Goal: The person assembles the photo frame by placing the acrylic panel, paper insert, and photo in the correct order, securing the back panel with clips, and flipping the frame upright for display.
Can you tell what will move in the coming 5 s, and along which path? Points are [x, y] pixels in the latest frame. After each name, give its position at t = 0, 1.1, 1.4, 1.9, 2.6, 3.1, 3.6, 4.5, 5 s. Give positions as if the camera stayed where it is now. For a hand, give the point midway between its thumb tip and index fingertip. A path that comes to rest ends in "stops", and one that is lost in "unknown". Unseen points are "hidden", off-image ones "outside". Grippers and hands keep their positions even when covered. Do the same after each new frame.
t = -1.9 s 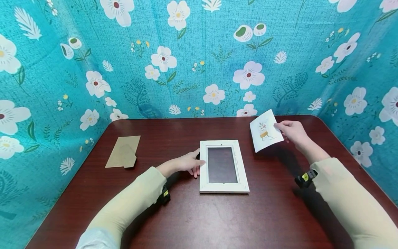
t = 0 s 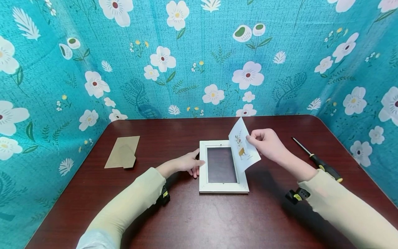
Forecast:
white photo card with deer print: [243, 146] [240, 156] [235, 158] [229, 164] [227, 166] [226, 166] stops
right hand: [255, 142] [247, 151] [240, 154] [230, 159] [226, 163] [222, 165] [218, 167] [217, 166] [221, 166]

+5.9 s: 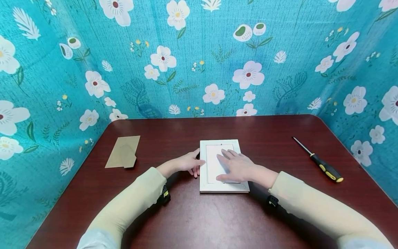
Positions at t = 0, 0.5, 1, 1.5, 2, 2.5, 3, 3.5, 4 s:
left hand: [208, 155] [209, 155] [209, 155] [208, 155] [209, 155] [208, 154] [208, 154] [202, 154] [155, 140]

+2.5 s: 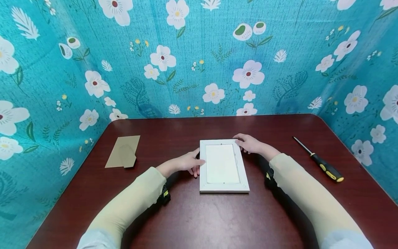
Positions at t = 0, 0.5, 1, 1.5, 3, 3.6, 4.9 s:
brown back panel with stand: [123, 151] [123, 151] [123, 151] [123, 151] [125, 152] [125, 151] [156, 142]
left hand: [208, 154] [208, 154] [202, 153] [155, 140] [130, 154] [129, 154] [159, 139]

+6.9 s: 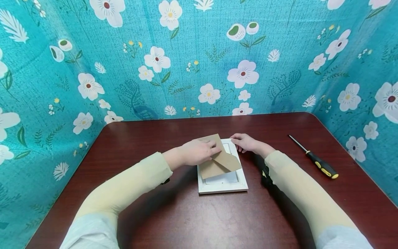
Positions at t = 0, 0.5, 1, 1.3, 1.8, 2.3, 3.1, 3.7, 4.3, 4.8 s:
brown back panel with stand: [214, 156] [219, 162] stops
left hand: [219, 156] [226, 161] [227, 163] [227, 163] [226, 164] [222, 159] [202, 143] [209, 149] stops
right hand: [234, 141] [234, 140] [234, 141] [234, 141] [234, 141] [234, 141] [234, 141] [234, 141] [251, 143] [313, 149]

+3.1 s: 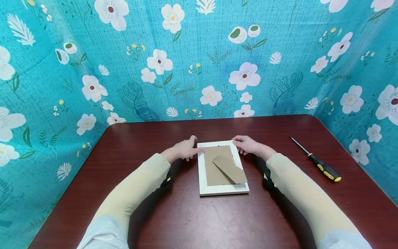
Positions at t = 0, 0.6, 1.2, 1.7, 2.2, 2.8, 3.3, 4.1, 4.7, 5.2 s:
black and yellow screwdriver: [317, 160] [317, 160] [317, 160] [317, 160] [315, 160] [315, 160] [312, 154] [274, 167] [270, 170] [267, 171]
left hand: [204, 144] [210, 150] stops
right hand: [235, 143] [236, 143] [253, 145] [315, 151] [324, 161] [319, 165] [314, 157] [270, 166] [265, 169] [264, 170]

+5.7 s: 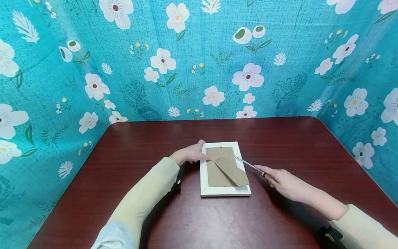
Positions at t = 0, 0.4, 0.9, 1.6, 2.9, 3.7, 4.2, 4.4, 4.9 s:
black and yellow screwdriver: [268, 177] [267, 177] [266, 176] [265, 177] [259, 175] [256, 171] [259, 166] [261, 160] [253, 154]
right hand: [263, 173] [263, 173] [262, 173] [261, 173] [259, 175] [260, 171] [263, 168] [262, 163] [251, 155]

